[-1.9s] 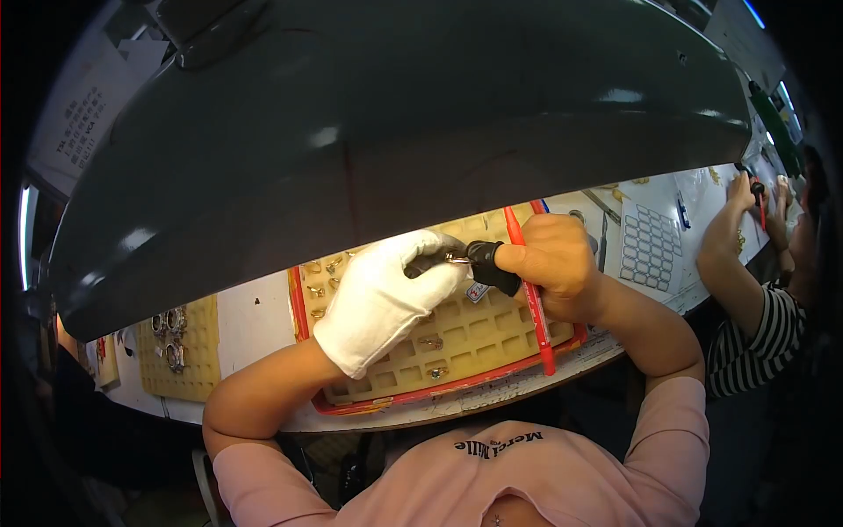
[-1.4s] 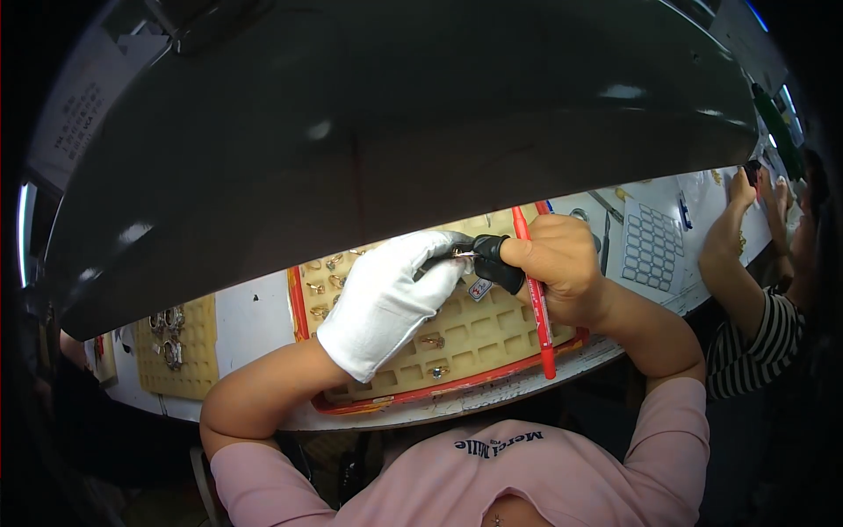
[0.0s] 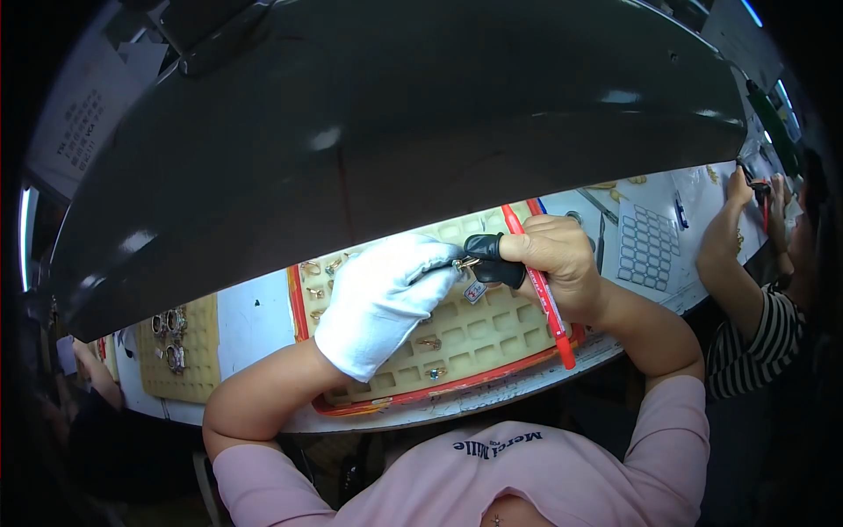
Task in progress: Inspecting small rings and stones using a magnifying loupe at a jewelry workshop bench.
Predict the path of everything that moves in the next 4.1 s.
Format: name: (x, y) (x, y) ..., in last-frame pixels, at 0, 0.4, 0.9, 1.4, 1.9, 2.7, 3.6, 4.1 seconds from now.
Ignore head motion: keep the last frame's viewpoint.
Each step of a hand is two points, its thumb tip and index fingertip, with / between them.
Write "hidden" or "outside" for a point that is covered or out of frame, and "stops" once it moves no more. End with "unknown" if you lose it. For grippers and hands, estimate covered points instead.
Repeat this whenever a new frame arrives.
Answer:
gold ring with pale stone: hidden hidden hidden hidden hidden hidden (444, 233) (459, 254)
red marker pen: (539, 285) (537, 279) (519, 279) hidden hidden (405, 242) (504, 263) (516, 311)
left hand: (447, 277)/(448, 251) (441, 274)/(447, 258) (448, 270)/(443, 256) (466, 328)/(490, 304) (467, 354)/(500, 332) (470, 352)/(497, 336) (440, 242)/(432, 242) (452, 274)/(446, 259)
right hand: (497, 277)/(491, 257) (492, 272)/(489, 251) (503, 261)/(484, 247) (612, 191)/(606, 172) (507, 130)/(496, 117) (411, 201)/(410, 191) (509, 243)/(505, 237) (496, 253)/(482, 243)

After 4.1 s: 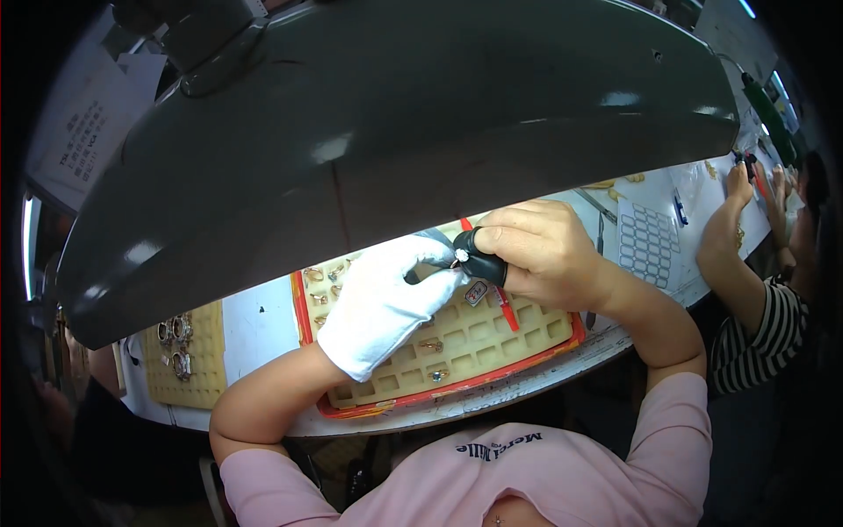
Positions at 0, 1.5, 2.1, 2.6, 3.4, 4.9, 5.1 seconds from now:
left hand: (453, 277)/(447, 263) (453, 288)/(443, 264) (461, 288)/(448, 276) (459, 290)/(453, 273) (466, 285)/(455, 282) (448, 285)/(448, 261) (445, 294)/(441, 272)
right hand: (497, 256)/(482, 247) (466, 269)/(458, 274) (487, 269)/(471, 251) (487, 264)/(481, 254) (495, 271)/(484, 260) (503, 267)/(494, 258) (493, 267)/(491, 253)

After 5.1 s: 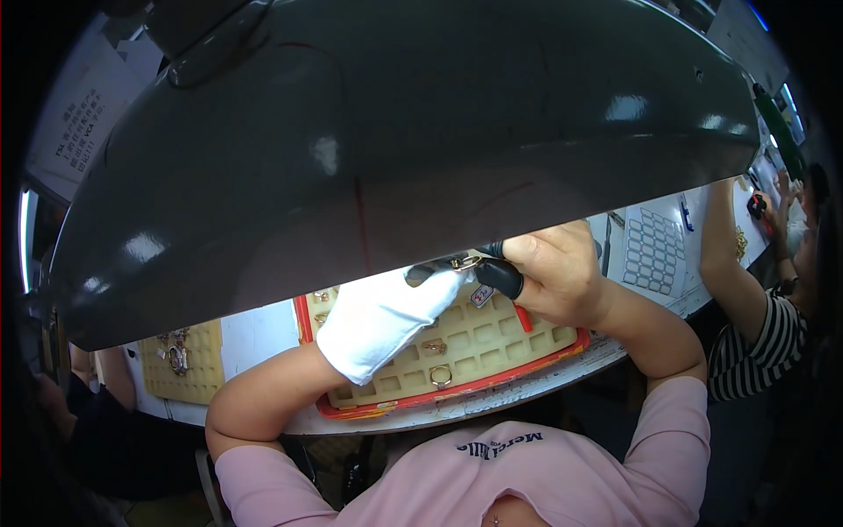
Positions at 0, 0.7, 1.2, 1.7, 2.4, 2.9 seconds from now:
right hand: (500, 268)/(498, 255) (518, 272)/(511, 263) (509, 268)/(506, 259) (503, 283)/(494, 275) (501, 265)/(504, 255) (498, 267)/(503, 257)

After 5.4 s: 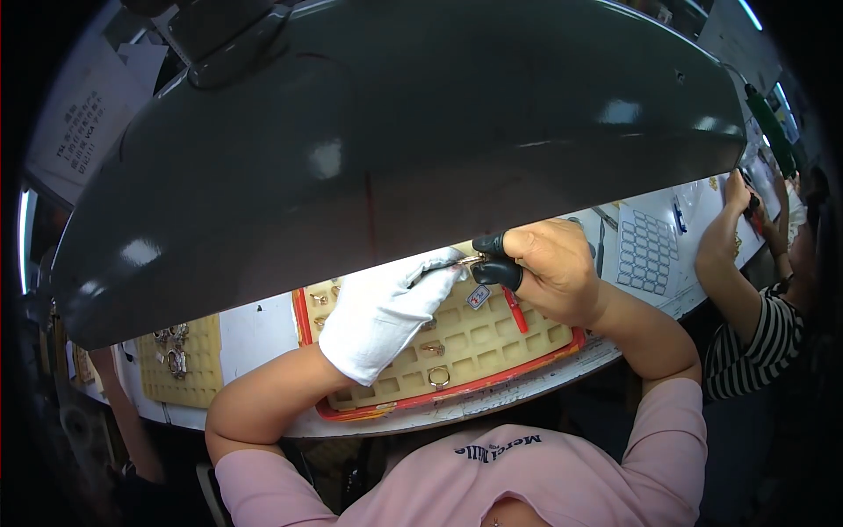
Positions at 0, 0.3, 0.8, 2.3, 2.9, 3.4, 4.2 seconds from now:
left hand: (446, 285)/(447, 269) (443, 286)/(447, 271) (448, 283)/(446, 266) (458, 288)/(454, 270) (453, 294)/(451, 273) (476, 291)/(460, 296) (457, 271)/(457, 268)
right hand: (495, 264)/(495, 250) (498, 262)/(494, 250) (494, 267)/(486, 255) (488, 270)/(485, 256) (484, 269)/(478, 264) (480, 283)/(478, 267) (488, 266)/(480, 250)

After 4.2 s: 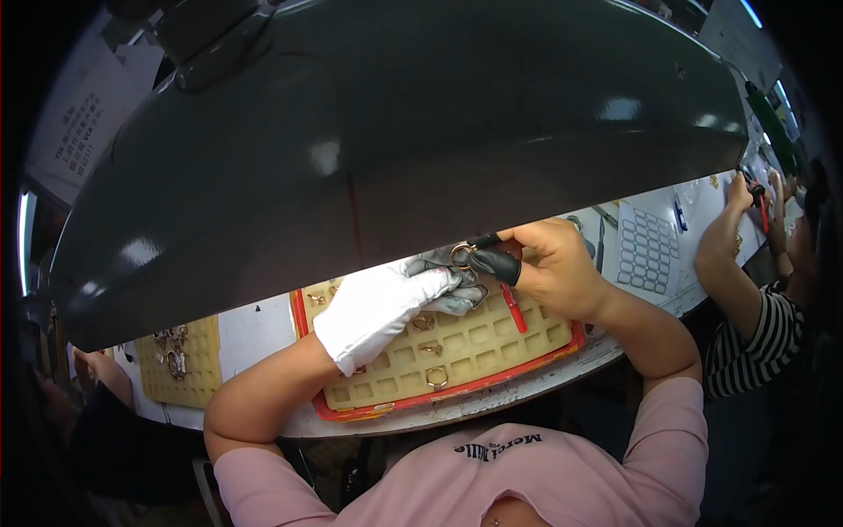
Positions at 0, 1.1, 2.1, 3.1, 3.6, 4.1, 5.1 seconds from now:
left hand: (455, 270)/(456, 266) (455, 262)/(469, 275) (460, 267)/(478, 273) (454, 256)/(473, 262) (464, 267)/(477, 268) (465, 282)/(478, 271) (475, 280)/(483, 278)
right hand: (487, 264)/(479, 248) (493, 278)/(474, 261) (508, 276)/(472, 258) (490, 267)/(493, 251) (496, 270)/(483, 247) (489, 270)/(485, 247) (482, 285)/(478, 249)

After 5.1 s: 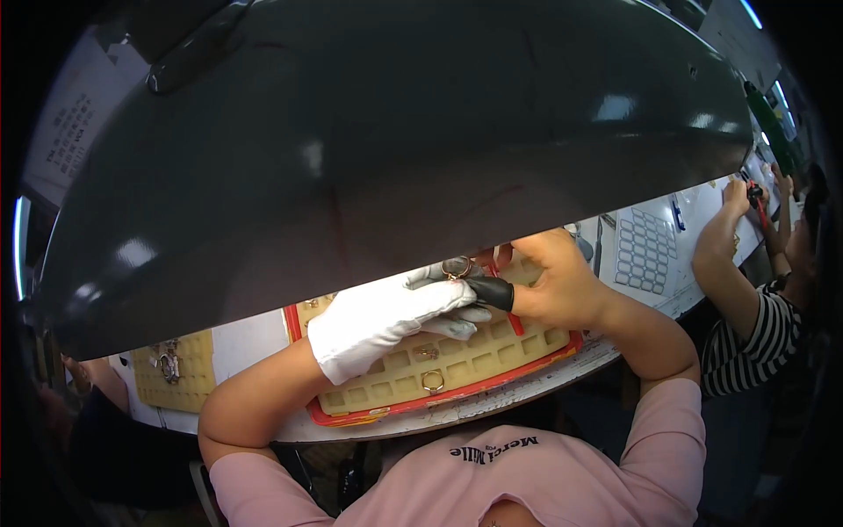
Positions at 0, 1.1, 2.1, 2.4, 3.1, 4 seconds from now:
left hand: (471, 285)/(479, 281) (442, 288)/(444, 274) (437, 286)/(440, 272) (437, 286)/(441, 269) (439, 287)/(441, 270) (443, 282)/(440, 277)
right hand: (478, 288)/(474, 252) (496, 271)/(496, 256) (492, 266)/(493, 260) (492, 275)/(488, 267) (484, 278)/(492, 259) (481, 272)/(469, 256)

